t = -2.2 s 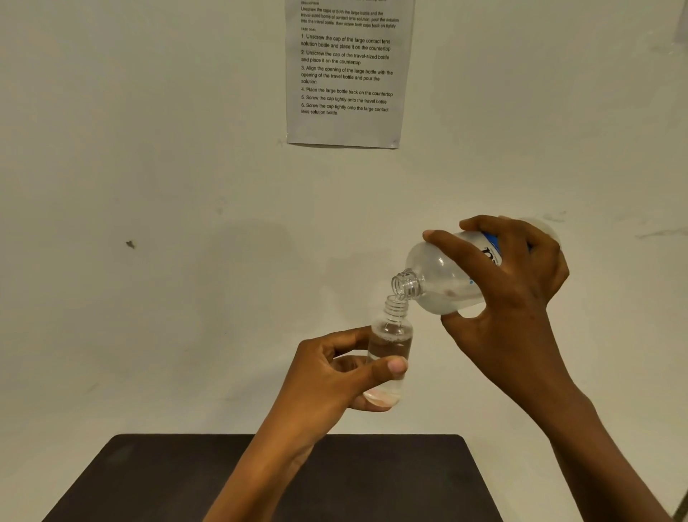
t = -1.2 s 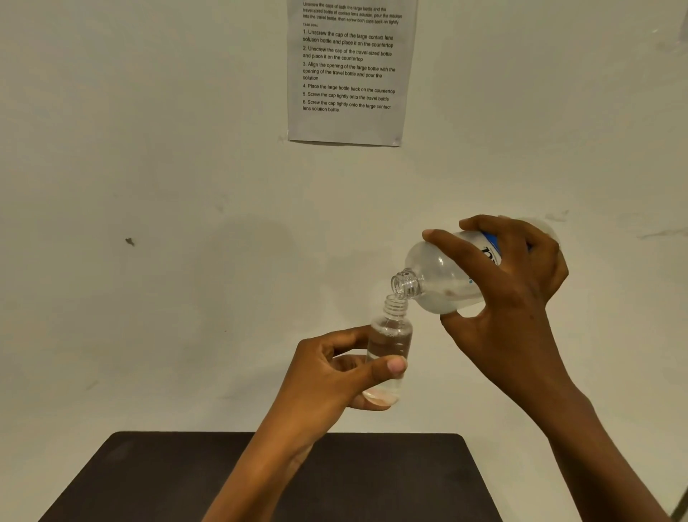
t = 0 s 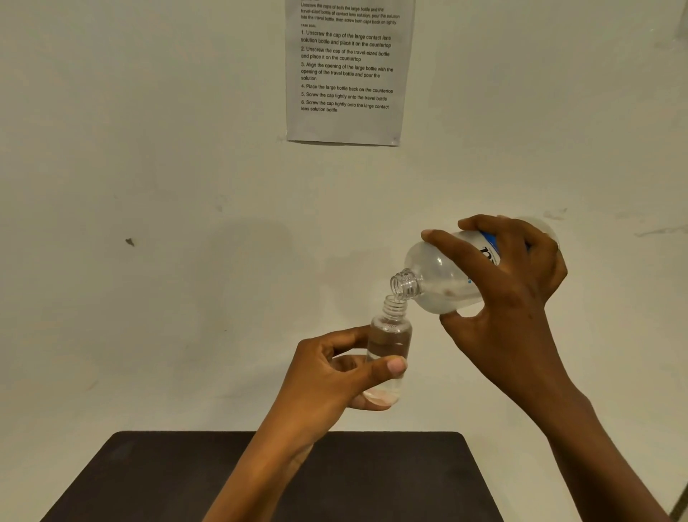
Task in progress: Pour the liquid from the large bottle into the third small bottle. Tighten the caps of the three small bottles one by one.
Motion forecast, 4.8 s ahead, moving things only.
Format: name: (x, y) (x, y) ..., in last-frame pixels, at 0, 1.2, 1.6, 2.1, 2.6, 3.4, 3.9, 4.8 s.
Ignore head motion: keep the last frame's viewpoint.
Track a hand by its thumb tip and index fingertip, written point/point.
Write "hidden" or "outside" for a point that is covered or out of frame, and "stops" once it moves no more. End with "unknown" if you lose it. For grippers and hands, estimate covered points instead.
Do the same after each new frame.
large clear bottle with label: (470, 266) (466, 267) (466, 268) (467, 267) (458, 286) (401, 487) outside outside
small clear bottle: (388, 352) (386, 351) (386, 351) (388, 352) (384, 361) (292, 500) outside outside
left hand: (404, 367)/(396, 328) (403, 363)/(394, 326) (404, 364)/(395, 326) (404, 362)/(396, 325) (401, 372)/(392, 334) (304, 512)/(293, 475) outside outside
right hand: (437, 299)/(432, 229) (435, 301)/(430, 232) (431, 301)/(430, 232) (433, 300)/(430, 234) (427, 317)/(426, 247) (384, 501)/(394, 443) outside outside/(433, 500)

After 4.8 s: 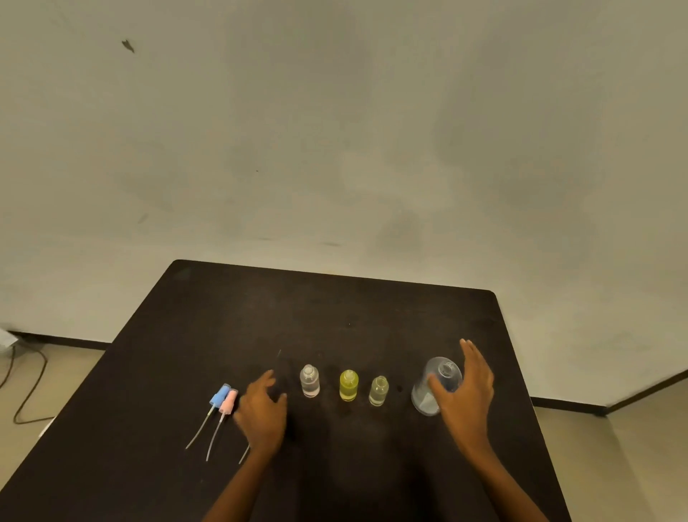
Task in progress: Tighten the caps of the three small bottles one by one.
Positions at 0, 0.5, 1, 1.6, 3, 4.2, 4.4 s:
small pale green bottle: (378, 391) (378, 391) (378, 391) (378, 391) (413, 310) (430, 312) (432, 314)
purple spray cap with tube: (263, 406) (264, 405) (360, 385) (411, 394) (542, 224) (458, 264) (459, 270)
left hand: (285, 398)/(270, 375) (266, 405)/(256, 387) (366, 397)/(364, 367) (384, 395)/(369, 353) (432, 307)/(417, 274) (455, 308)/(432, 265) (457, 310)/(436, 269)
right hand: (427, 374)/(461, 341) (391, 405)/(389, 381) (375, 414)/(372, 384) (402, 406)/(410, 373) (521, 230)/(559, 193) (439, 275)/(466, 197) (452, 275)/(479, 193)

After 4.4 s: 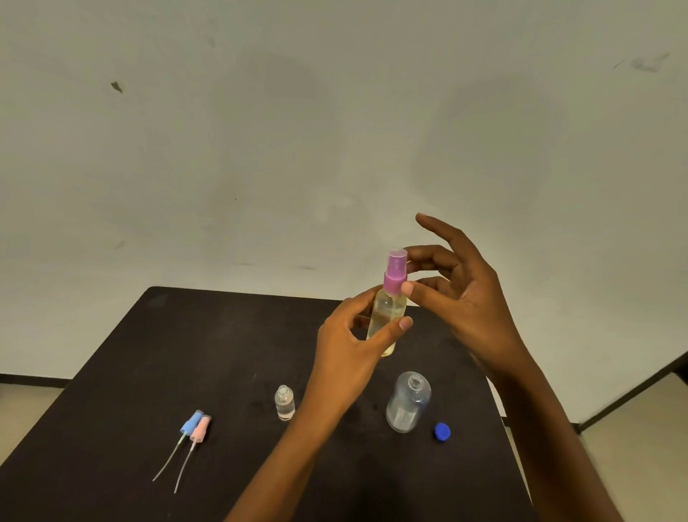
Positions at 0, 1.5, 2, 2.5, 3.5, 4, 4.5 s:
left hand: (409, 315)/(390, 280) (411, 318)/(396, 287) (411, 320)/(399, 290) stops
right hand: (398, 281)/(418, 213) (394, 283)/(412, 229) (390, 287)/(404, 236) (395, 291)/(413, 239) (396, 294)/(407, 242) (399, 281)/(409, 242) (399, 281)/(401, 249)

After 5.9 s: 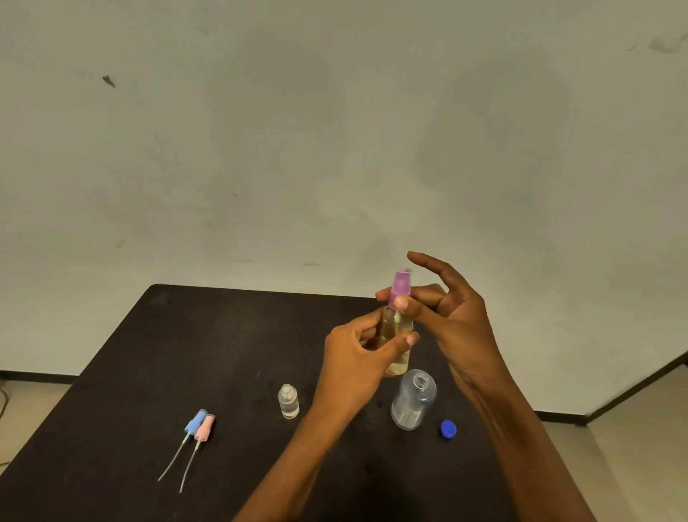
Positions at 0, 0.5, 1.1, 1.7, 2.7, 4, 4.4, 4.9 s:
small pale green bottle: (396, 339) (393, 332) (368, 350) (358, 402) stops
small yellow bottle: hidden hidden hidden (323, 403) (323, 403) (323, 403) (330, 400) (334, 363)
purple spray cap with tube: (400, 290) (401, 286) (378, 317) (362, 384) stops
pink spray cap with tube: (204, 427) (204, 427) (204, 427) (204, 427) (207, 429) (364, 356) (385, 353) (391, 314)
left hand: (419, 332)/(413, 307) (415, 332)/(406, 301) (388, 351)/(380, 321) (298, 420)/(302, 406) (216, 427)/(204, 410) (335, 384)/(336, 362) (338, 412)/(323, 382) (347, 365)/(335, 346)
right hand: (395, 299)/(403, 251) (391, 295)/(408, 256) (366, 322)/(375, 291) (363, 383)/(360, 370) (350, 391)/(349, 355) (359, 360)/(366, 340) (379, 358)/(388, 339) (384, 315)/(395, 295)

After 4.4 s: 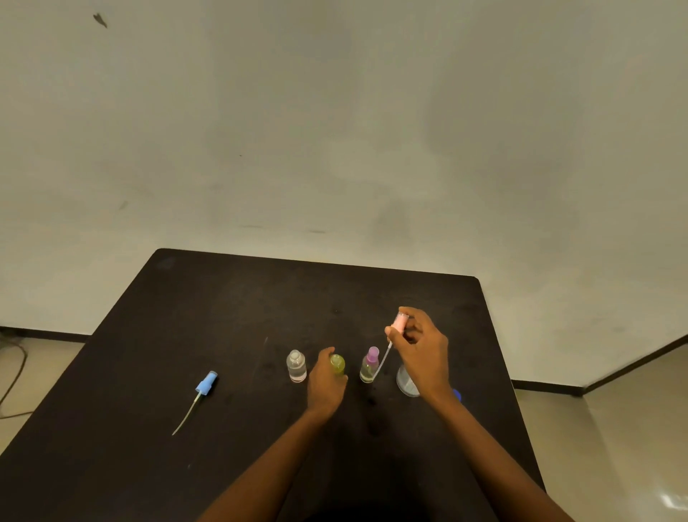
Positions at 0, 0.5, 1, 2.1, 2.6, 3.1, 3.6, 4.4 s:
small yellow bottle: (338, 367) (343, 332) (367, 278) (382, 288) (381, 289) stops
pink spray cap with tube: (399, 324) (409, 284) (459, 129) (400, 232) (393, 230) (394, 233) (392, 236) (395, 240)
left hand: (345, 378)/(331, 350) (356, 334)/(345, 315) (390, 278)/(372, 244) (409, 282)/(396, 246) (406, 282)/(388, 248) (406, 286)/(389, 250) (405, 286)/(388, 252) (411, 293)/(396, 259)
right hand: (389, 328)/(399, 309) (397, 286)/(409, 265) (429, 144)/(466, 95) (397, 220)/(399, 174) (397, 236)/(398, 197) (392, 242)/(402, 203) (392, 243)/(398, 194) (370, 248)/(405, 197)

